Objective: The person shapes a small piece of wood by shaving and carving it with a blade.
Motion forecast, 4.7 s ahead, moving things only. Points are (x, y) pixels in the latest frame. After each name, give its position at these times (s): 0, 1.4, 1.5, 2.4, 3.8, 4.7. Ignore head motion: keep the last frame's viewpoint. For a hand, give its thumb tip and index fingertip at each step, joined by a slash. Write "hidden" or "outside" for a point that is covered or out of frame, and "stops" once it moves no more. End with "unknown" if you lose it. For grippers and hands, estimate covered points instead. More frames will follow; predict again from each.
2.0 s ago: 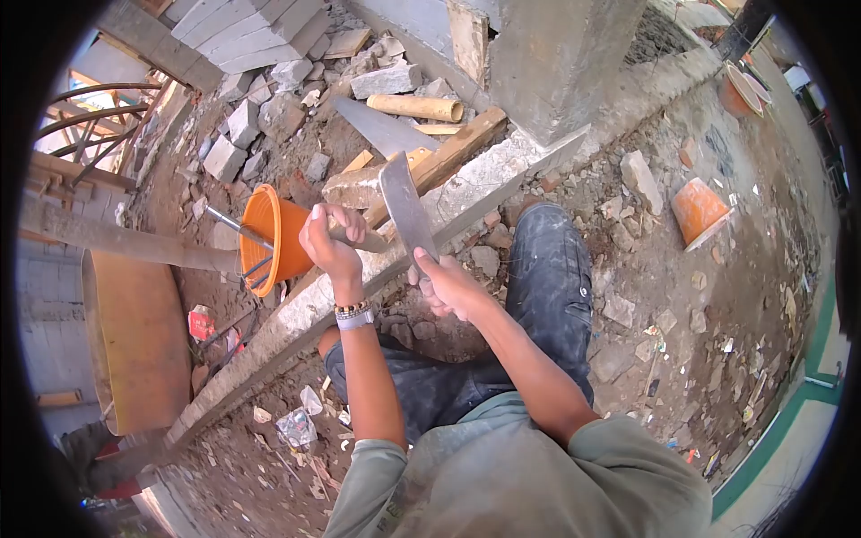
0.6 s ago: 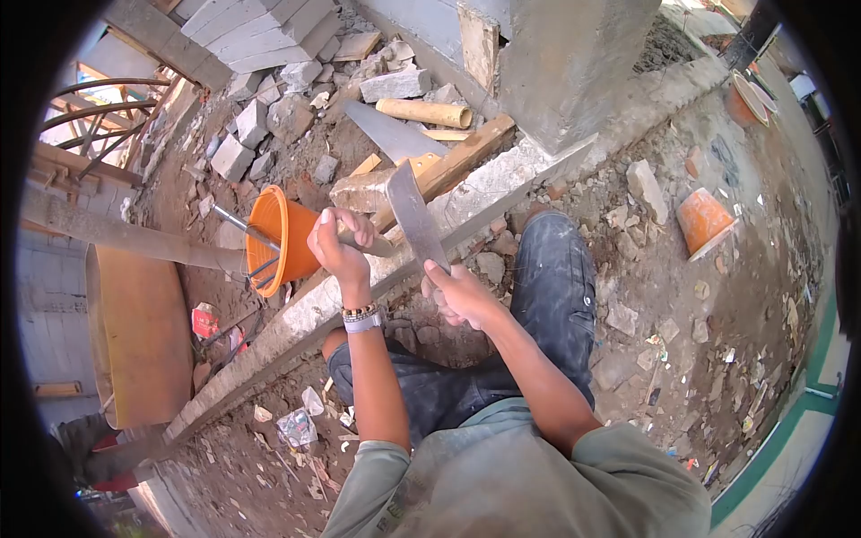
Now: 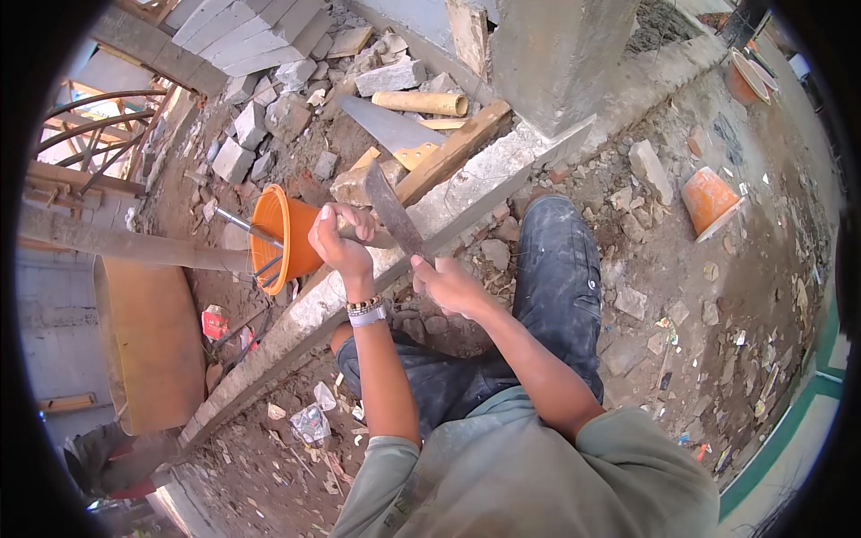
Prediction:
steel machete: (397, 221) (403, 226) (410, 223) (424, 199) (427, 177) (412, 183)
right hand: (418, 260)/(424, 291) (417, 260)/(418, 289) (421, 252)/(420, 283) (431, 238)/(428, 271) (438, 223)/(422, 257) (418, 231)/(412, 268)

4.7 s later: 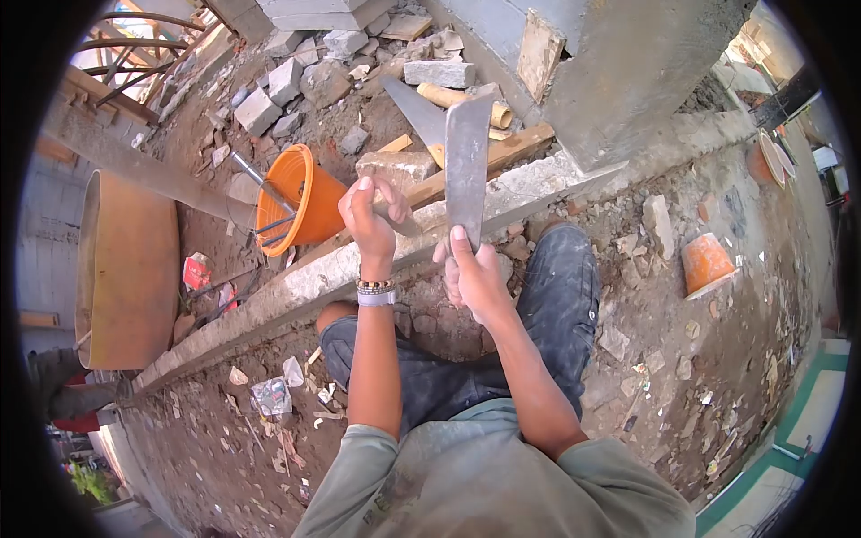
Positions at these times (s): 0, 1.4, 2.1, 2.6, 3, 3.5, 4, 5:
steel machete: (465, 179) (422, 229) (452, 206) (435, 229) (486, 169) (437, 227) (424, 225) (476, 189)
right hand: (461, 227)/(443, 261) (424, 271)/(422, 291) (437, 258)/(431, 265) (442, 262)/(429, 280) (480, 225)/(453, 241) (443, 250)/(429, 278) (427, 267)/(429, 281) (477, 230)/(450, 258)

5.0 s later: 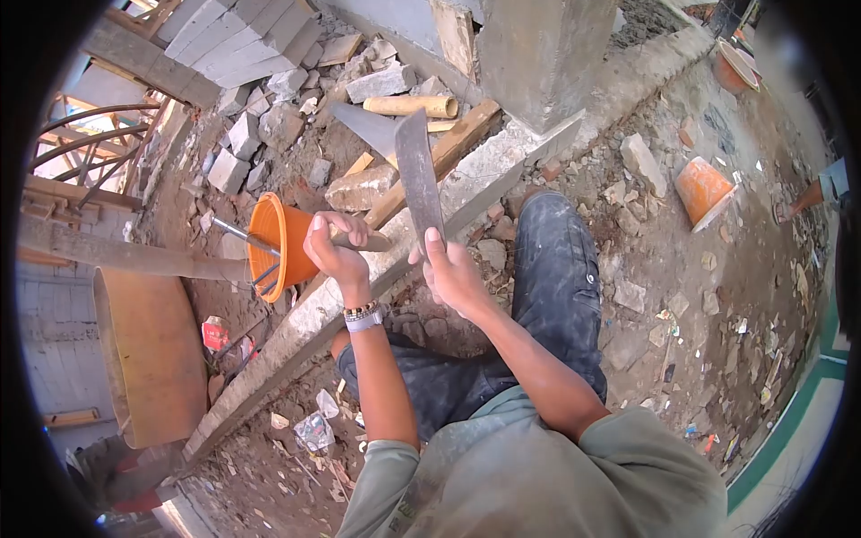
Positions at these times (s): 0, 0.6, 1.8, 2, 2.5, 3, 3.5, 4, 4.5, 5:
steel machete: (421, 188) (406, 226) (394, 234) (412, 224) (388, 238) (429, 184) (398, 205) (393, 234) (424, 205) (429, 171)
right hand: (432, 228)/(417, 262) (419, 252)/(414, 280) (407, 274)/(415, 293) (418, 256)/(417, 287) (408, 279)/(418, 297) (407, 250)/(401, 267) (414, 251)/(413, 284) (411, 274)/(418, 296) (413, 258)/(410, 281) (426, 231)/(412, 265)

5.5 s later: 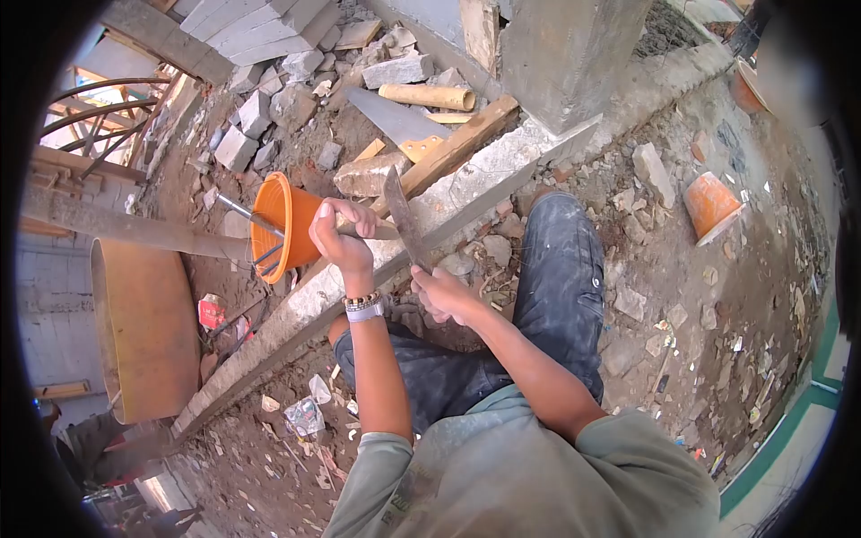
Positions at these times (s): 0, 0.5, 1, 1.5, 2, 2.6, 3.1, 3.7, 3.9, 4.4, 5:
steel machete: (405, 225) (446, 176) (414, 224) (418, 194) (426, 182) (426, 206) (403, 218) (404, 224) (417, 219) (404, 223) (435, 196)
right hand: (414, 266)/(417, 292) (428, 237)/(422, 261) (432, 249)/(432, 262) (421, 249)/(429, 239) (432, 232)/(424, 249) (441, 233)/(432, 259) (418, 257)/(424, 272) (420, 262)/(430, 273) (428, 245)/(426, 272) (422, 266)/(432, 277) (427, 257)/(430, 260)

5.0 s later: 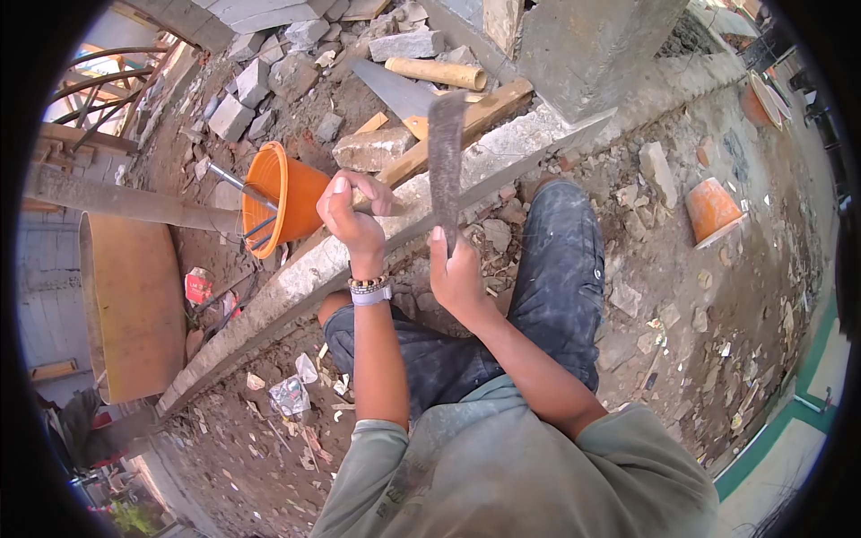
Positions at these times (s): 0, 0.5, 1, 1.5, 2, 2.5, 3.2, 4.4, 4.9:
steel machete: (444, 175) (423, 199) (415, 200) (415, 195) (485, 112) (426, 200) (421, 196) (529, 136) (430, 152)
left hand: (337, 182)/(369, 194) (337, 172)/(367, 186) (339, 169)/(369, 183) (345, 176)/(376, 188) (340, 168)/(370, 182) (349, 163)/(378, 177) (344, 166)/(374, 178) (335, 171)/(366, 183) (335, 175)/(367, 185)
right hand: (431, 238)/(433, 242) (440, 231)/(437, 262) (428, 249)/(436, 264) (431, 240)/(431, 248) (473, 185)/(443, 197) (437, 240)/(431, 264) (431, 243)/(435, 259) (485, 192)/(459, 210) (439, 217)/(429, 249)

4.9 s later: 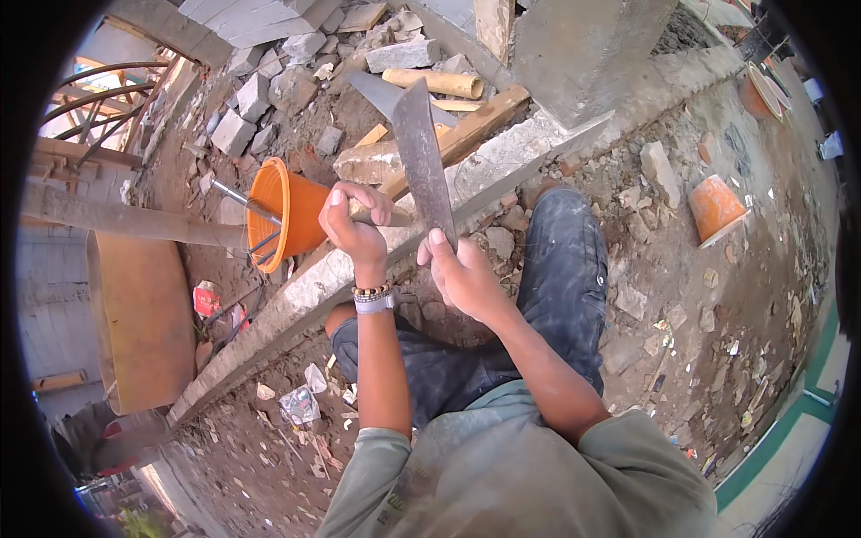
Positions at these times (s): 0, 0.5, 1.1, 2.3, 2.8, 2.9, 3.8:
steel machete: (425, 168) (430, 208) (408, 221) (499, 143) (432, 178) (487, 144) (424, 205)
small wooden stick: (379, 214) (377, 217) (378, 216) (359, 232) (354, 237) stops
left hand: (332, 195)/(364, 204) (335, 193)/(366, 204) (335, 195)/(365, 205) (295, 225)/(321, 231) (290, 234)/(316, 240) stops
right hand: (435, 233)/(427, 264) (435, 255)/(440, 281) (424, 261)/(431, 285) (464, 222)/(440, 250) (438, 238)/(437, 273) (453, 226)/(437, 256) (429, 256)/(433, 272)

